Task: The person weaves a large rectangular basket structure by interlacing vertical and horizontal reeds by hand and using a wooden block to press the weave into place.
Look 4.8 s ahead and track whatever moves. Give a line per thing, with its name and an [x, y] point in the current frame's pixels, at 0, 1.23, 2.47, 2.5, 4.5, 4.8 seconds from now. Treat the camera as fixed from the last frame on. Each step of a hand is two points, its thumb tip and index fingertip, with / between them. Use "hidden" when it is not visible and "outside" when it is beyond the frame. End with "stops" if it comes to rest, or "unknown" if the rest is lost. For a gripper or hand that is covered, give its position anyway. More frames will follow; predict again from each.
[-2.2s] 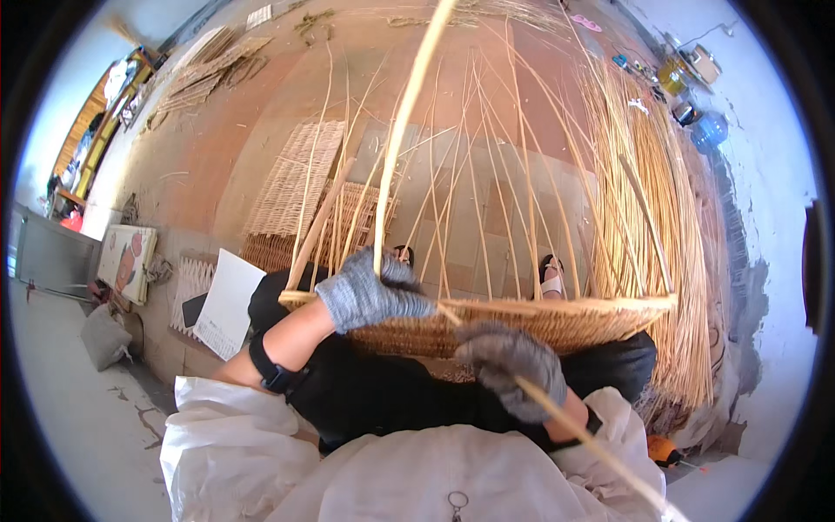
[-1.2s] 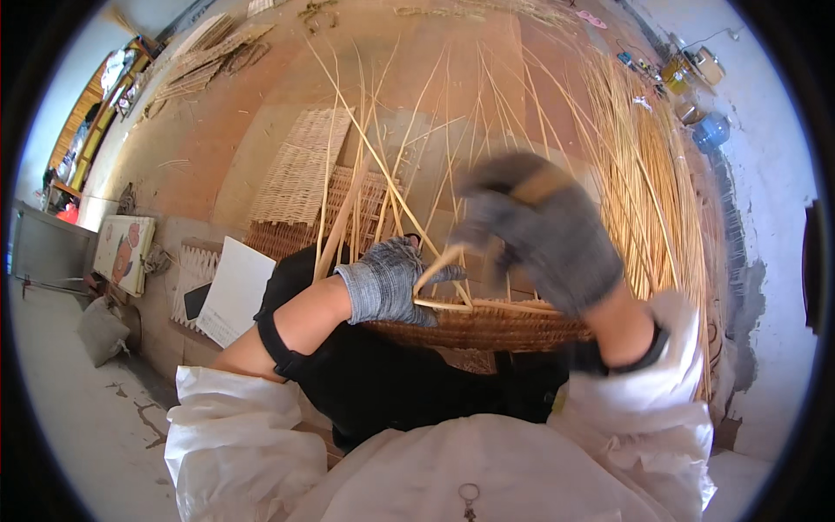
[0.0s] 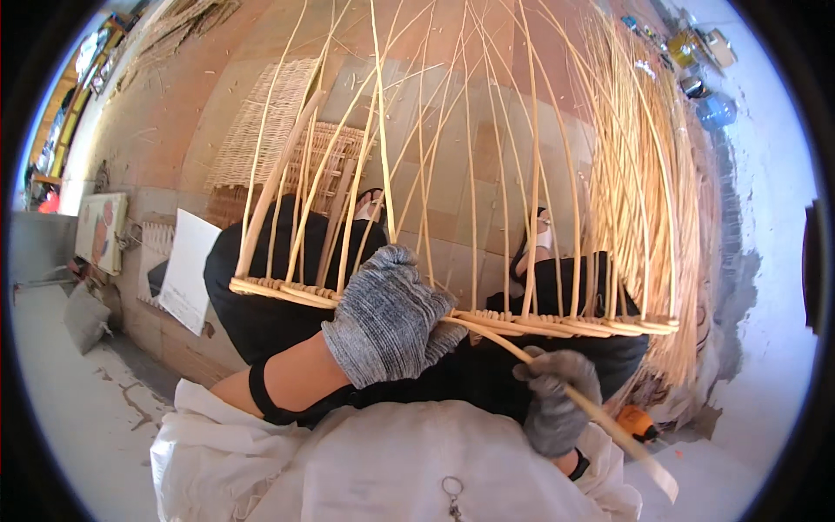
rectangular wicker basket: [463, 321] [462, 312] [461, 290] [461, 291] [480, 296] [479, 273]
long weaving reed: hidden hidden hidden hidden [494, 375] [481, 402]
left hand: [448, 336]/[440, 302] [477, 322]/[479, 304] [478, 305]/[487, 270] [480, 303]/[490, 270] [397, 252]/[382, 225] [388, 220]/[350, 176]
right hand: [533, 373]/[541, 363] [542, 300]/[562, 267] [554, 176]/[552, 184] [553, 189]/[552, 196] [551, 408]/[540, 402] [475, 386]/[459, 378]

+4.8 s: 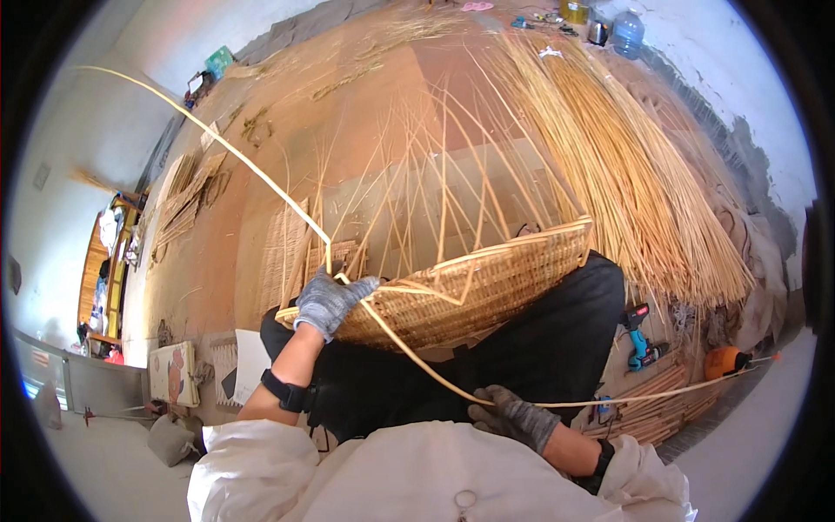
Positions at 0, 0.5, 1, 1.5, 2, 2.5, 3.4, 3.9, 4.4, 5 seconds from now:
rectangular wicker basket: [457, 298] [459, 299] [451, 301] [447, 300] [442, 298] [429, 304] [386, 310] [386, 308] [371, 306] [371, 296]
long weaving reed: [502, 402] [417, 419] [465, 325] [629, 362] [567, 324] [572, 330] [398, 293] [469, 161] [438, 157] [494, 151]
long weaving reed: [222, 141] [287, 139] [252, 137] [265, 159] [289, 173] [326, 177] [363, 120] [442, 156] [431, 197] [431, 340]
left hand: [364, 285]/[334, 268] [359, 313]/[349, 263] [361, 313]/[345, 271] [363, 315]/[350, 271] [359, 318]/[352, 262] [369, 315]/[363, 254] [359, 331]/[361, 263] [366, 321]/[372, 268] [355, 307]/[363, 276] [379, 322]/[378, 297]
right hand: [483, 386]/[477, 389] [740, 298]/[736, 293] [499, 344]/[489, 327] [661, 390]/[661, 381] [484, 335]/[486, 301] [579, 350]/[573, 335] [443, 291]/[440, 275] [377, 48]/[372, 47] [397, 114]/[394, 115] [470, 90]/[459, 93]

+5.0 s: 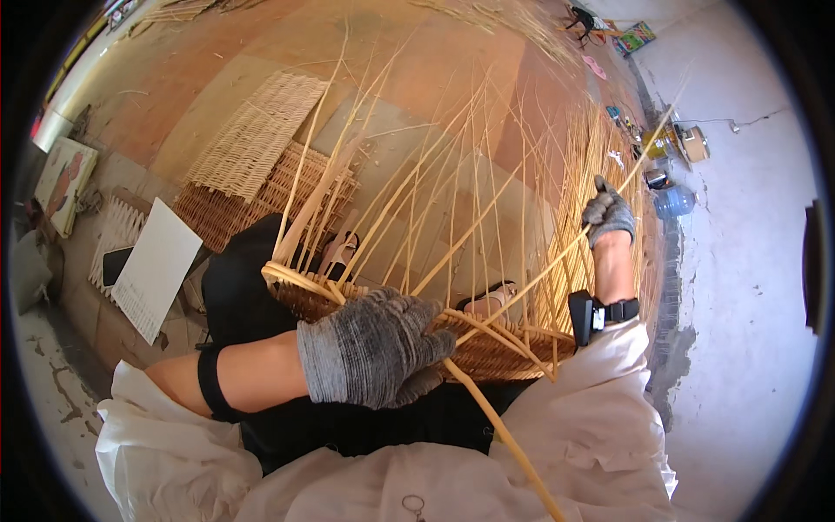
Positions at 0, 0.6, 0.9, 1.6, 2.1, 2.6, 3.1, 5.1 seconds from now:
rectangular wicker basket: [431, 333] [439, 346] [436, 347] [440, 343] [431, 344] [427, 339] [438, 342] [491, 356]
long weaving reed: [574, 241] [563, 253] [566, 285] [531, 312] [511, 303] [475, 204] [454, 161] hidden
long weaving reed: [509, 444] [470, 466] [454, 480] [601, 298] [620, 311] [622, 346] [620, 320] [466, 387]
left hand: [431, 375]/[438, 339] [418, 405]/[422, 367] [410, 411]/[417, 378] [476, 323]/[465, 279] [427, 338]/[423, 300] [445, 328]/[428, 307] [427, 341]/[438, 294] [391, 358]/[393, 239]
right hand: [608, 184]/[599, 176] [492, 397]/[485, 376] [402, 377]/[409, 354] [549, 315]/[548, 308] [535, 290]/[521, 287] [461, 205]/[449, 209] [465, 274]/[464, 235] [486, 418]/[482, 400]

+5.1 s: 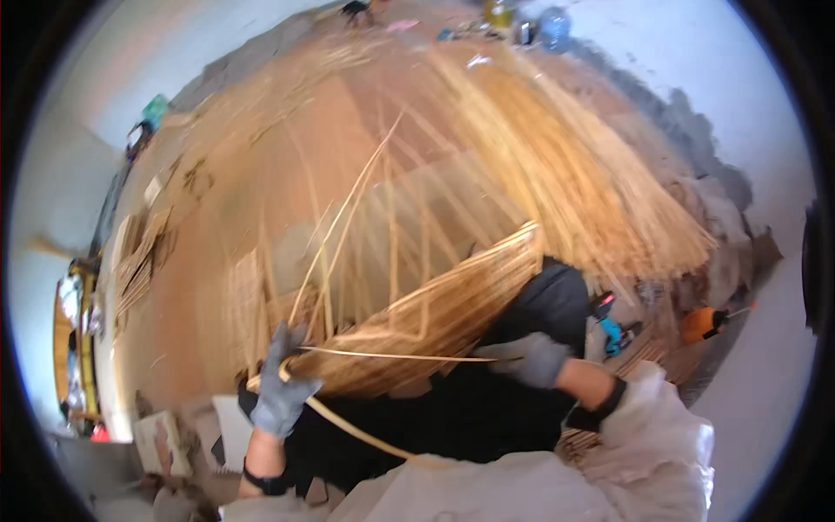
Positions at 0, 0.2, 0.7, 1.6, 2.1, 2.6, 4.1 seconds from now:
rectangular wicker basket: [424, 326] [411, 332] [418, 328] [423, 329] [370, 340] [361, 328] [374, 376]
long weaving reed: [457, 359] [522, 342] [461, 341] [480, 354] [394, 311] [499, 161] hidden
left hand: [327, 383]/[283, 322] [334, 383]/[300, 320] [330, 385]/[316, 320] [294, 393]/[274, 293] [312, 410]/[296, 320] [355, 352]/[337, 324] [410, 378]/[392, 354]
right hand: [502, 368]/[483, 357] [547, 360]/[536, 350] [480, 351]/[470, 344] [475, 375]/[471, 354] [407, 289]/[412, 281] outside [327, 278]/[336, 294]

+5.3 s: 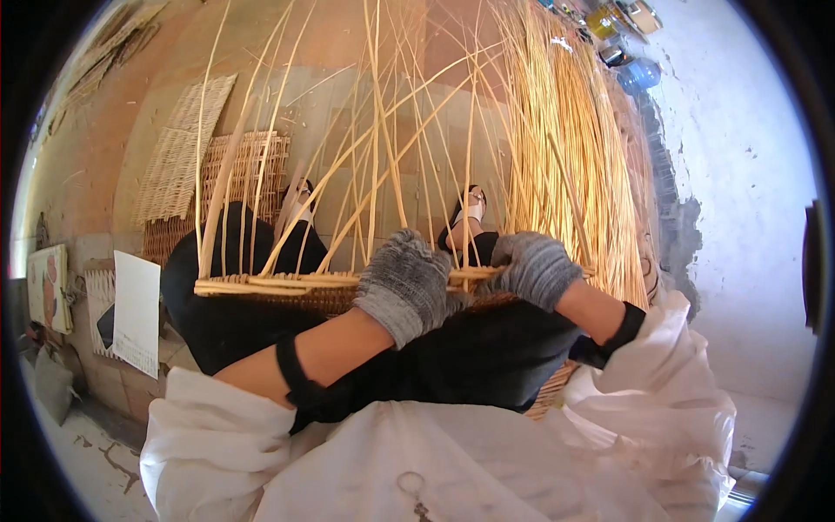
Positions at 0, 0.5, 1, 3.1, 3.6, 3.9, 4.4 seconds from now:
rectangular wicker basket: [391, 291] [380, 290] [360, 287] [433, 295] [429, 315] [375, 316] [399, 185]
left hand: [464, 302]/[432, 265] [455, 275]/[430, 257] [454, 297]/[440, 258] [333, 322]/[326, 278] [411, 127]/[383, 123] [262, 103]/[237, 119] unknown
right hand: [487, 288]/[503, 263] [422, 199]/[421, 207] [428, 192]/[429, 189] [541, 268]/[565, 240] [526, 319]/[548, 296] [490, 327]/[515, 277] [669, 304]/[688, 293]

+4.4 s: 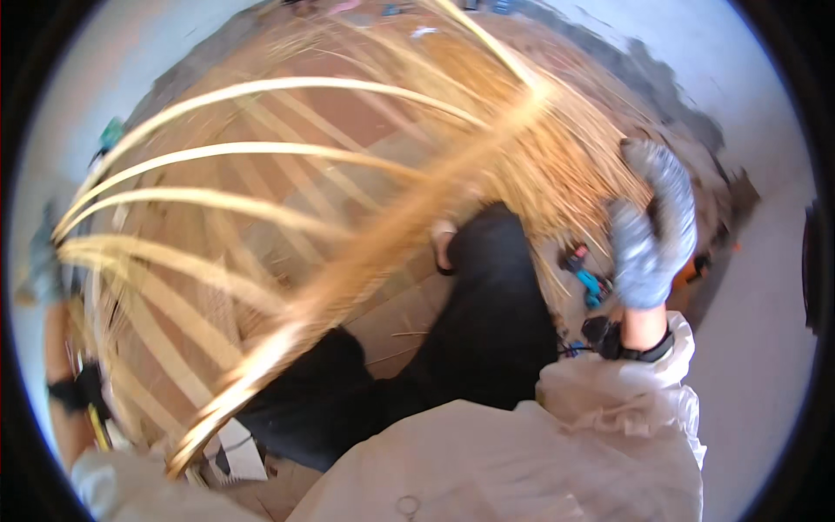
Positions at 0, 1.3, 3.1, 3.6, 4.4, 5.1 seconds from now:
rectangular wicker basket: [372, 254] [347, 269] [376, 272] [384, 276] [384, 292] [309, 221]
wooden block mallet: hidden [599, 262] hidden [442, 151] [533, 217] [458, 250]
left hand: [64, 228]/[70, 205] [142, 273]/[152, 285] [147, 261]/[149, 265] [143, 265]/[141, 261] [247, 374]/[219, 290] [224, 297]/[203, 270]
right hand: [603, 204]/[621, 168] [600, 289]/[597, 285] unknown

